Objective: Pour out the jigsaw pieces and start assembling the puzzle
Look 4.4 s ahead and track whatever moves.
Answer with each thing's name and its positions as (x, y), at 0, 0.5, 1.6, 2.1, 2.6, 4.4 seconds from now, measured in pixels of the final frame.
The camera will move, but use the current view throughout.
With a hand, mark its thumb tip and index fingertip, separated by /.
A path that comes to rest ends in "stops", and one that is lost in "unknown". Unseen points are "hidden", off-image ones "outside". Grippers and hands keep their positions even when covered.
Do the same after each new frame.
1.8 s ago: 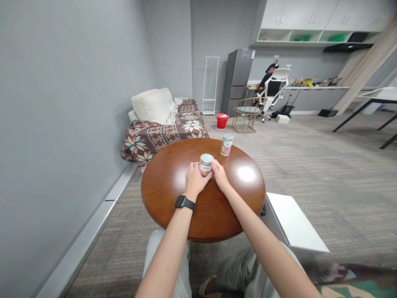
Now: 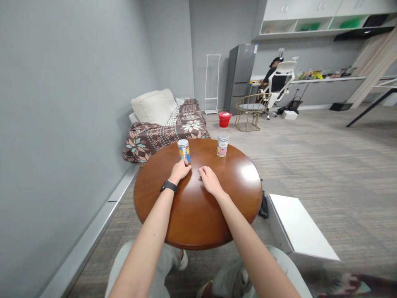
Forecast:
puzzle jar with blue and yellow label: (184, 151) (177, 146) stops
clear plastic puzzle jar: (223, 147) hidden (196, 164) (193, 167) (191, 170) (193, 159)
round silver jar lid: (223, 137) hidden (201, 154) (200, 156) (198, 157) hidden
colorful cartoon picture sheet: (223, 147) hidden (195, 165) (193, 168) (190, 170) (193, 161)
left hand: (189, 166)/(188, 165) (190, 166)/(188, 159) (196, 171)/(200, 161) (194, 167)/(198, 170) (190, 169)/(196, 175) (199, 170)/(195, 157)

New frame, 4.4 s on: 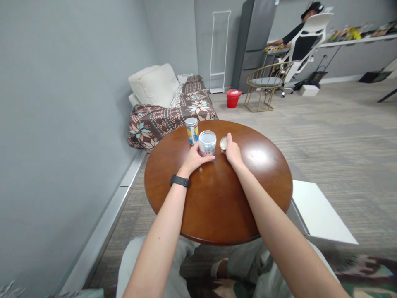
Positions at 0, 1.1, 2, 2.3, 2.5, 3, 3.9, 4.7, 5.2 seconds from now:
clear plastic puzzle jar: (207, 144) (207, 149) (203, 145) (205, 140) (207, 140) (206, 141) (202, 144) (201, 143) (198, 142)
round silver jar lid: hidden (217, 154) hidden hidden hidden hidden (231, 153) stops
colorful cartoon picture sheet: (207, 147) (206, 149) (202, 145) (204, 141) (205, 141) (205, 141) (201, 144) (201, 142) (198, 141)
pile of jigsaw pieces: hidden (206, 149) (202, 146) hidden hidden hidden hidden (213, 159) (212, 161)
left hand: (216, 157)/(209, 142) (209, 155)/(211, 142) (205, 154)/(203, 138) (204, 150)/(195, 134) (198, 141)/(193, 137) (200, 140)/(196, 137) (196, 138)/(191, 137) (197, 139)/(190, 130) (193, 137)/(187, 129)

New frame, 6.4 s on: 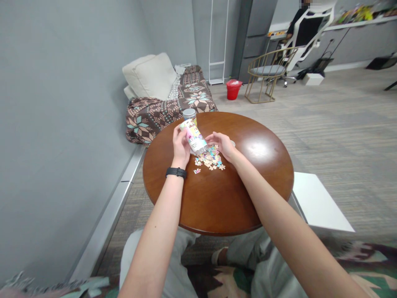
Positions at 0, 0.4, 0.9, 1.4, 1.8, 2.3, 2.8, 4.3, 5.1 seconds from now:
clear plastic puzzle jar: (194, 137) (195, 133) (187, 134) (184, 134) (183, 134) (184, 134) (195, 132) (194, 133) (196, 137)
colorful cartoon picture sheet: (194, 136) (194, 132) (185, 132) (183, 133) (182, 134) (183, 133) (194, 132) (195, 133) (199, 137)
pile of jigsaw pieces: (210, 159) (210, 159) (210, 166) (211, 160) (219, 168) (221, 168) (221, 163) stops
left hand: (186, 127)/(184, 127) (181, 125)/(185, 128) (172, 125)/(181, 127) (170, 124)/(180, 125) (168, 126)/(177, 130) (171, 126)/(177, 130) (182, 127)/(186, 130) (182, 136)/(184, 128) (183, 128)/(182, 131)
right hand: (212, 133)/(207, 140) (211, 138)/(207, 142) (197, 149)/(197, 160) (191, 174)/(189, 168) (202, 161)/(203, 164) (198, 154)/(212, 163) (214, 132)/(212, 131) (217, 129)/(206, 129) (215, 131)/(216, 136)

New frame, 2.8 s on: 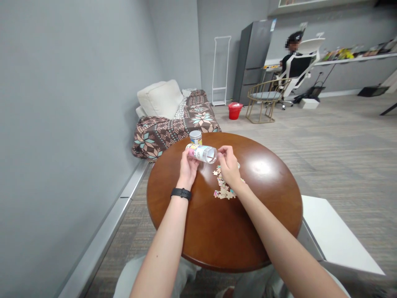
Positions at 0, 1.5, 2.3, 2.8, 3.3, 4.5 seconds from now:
clear plastic puzzle jar: (202, 153) (201, 154) (202, 157) (196, 151) (202, 147) (190, 145)
colorful cartoon picture sheet: (200, 153) (201, 154) (205, 157) (236, 145) (232, 145) (219, 159)
left hand: (189, 147)/(192, 151) (188, 156)/(191, 149) (190, 149)/(189, 151) (183, 147)/(185, 152) (187, 145)/(190, 150) (192, 154)/(183, 145)
right hand: (219, 154)/(218, 152) (222, 151)/(212, 150) (221, 152)/(222, 157) (242, 148)/(243, 148) (235, 152)/(237, 145) (227, 149)/(226, 149)

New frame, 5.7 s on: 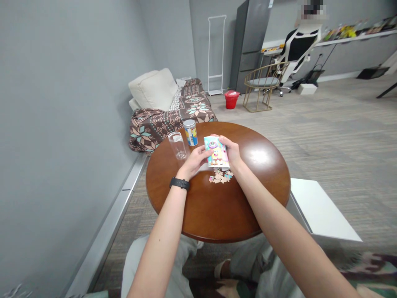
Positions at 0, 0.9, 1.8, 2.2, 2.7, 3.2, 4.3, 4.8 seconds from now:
colorful cartoon picture sheet: (216, 152) (210, 146) (206, 182) (208, 186) (207, 185) (206, 184) (199, 178) (192, 178)
left hand: (215, 150)/(213, 150) (202, 144)/(201, 144) (198, 183)/(197, 184) (202, 197)/(200, 183) (196, 188)/(196, 179) (198, 193)/(195, 179) (192, 186)/(190, 176) (188, 184)/(184, 169)
right hand: (218, 140)/(217, 138) (219, 139)/(222, 136) (223, 175)/(220, 174) (228, 179)/(223, 175) (227, 176)/(223, 179) (224, 176)/(224, 183) (223, 178)/(222, 168) (223, 179)/(219, 174)

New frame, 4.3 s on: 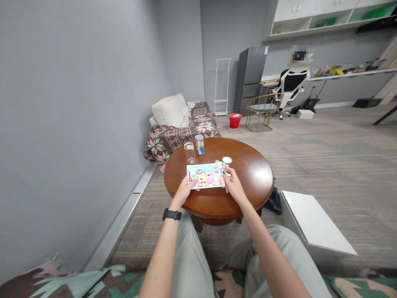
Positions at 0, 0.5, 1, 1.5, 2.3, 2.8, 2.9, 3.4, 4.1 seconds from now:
colorful cartoon picture sheet: (205, 175) (200, 175) (201, 177) (205, 176) (208, 176) (205, 179) (204, 179) (206, 184) (205, 184)
left hand: (200, 179)/(198, 174) (197, 177)/(194, 169) (199, 179)/(198, 176) (199, 179)/(198, 176) (195, 174)/(198, 176) (197, 178)/(191, 169) (196, 179)/(188, 167) (199, 182)/(191, 167) (196, 178)/(194, 171)
right hand: (223, 175)/(222, 170) (223, 176)/(220, 174) (215, 179)/(214, 178) (217, 179)/(221, 182) (220, 177)/(222, 177) (217, 180)/(218, 173) (217, 181)/(218, 173) (220, 183)/(218, 175) (221, 182)/(218, 174)

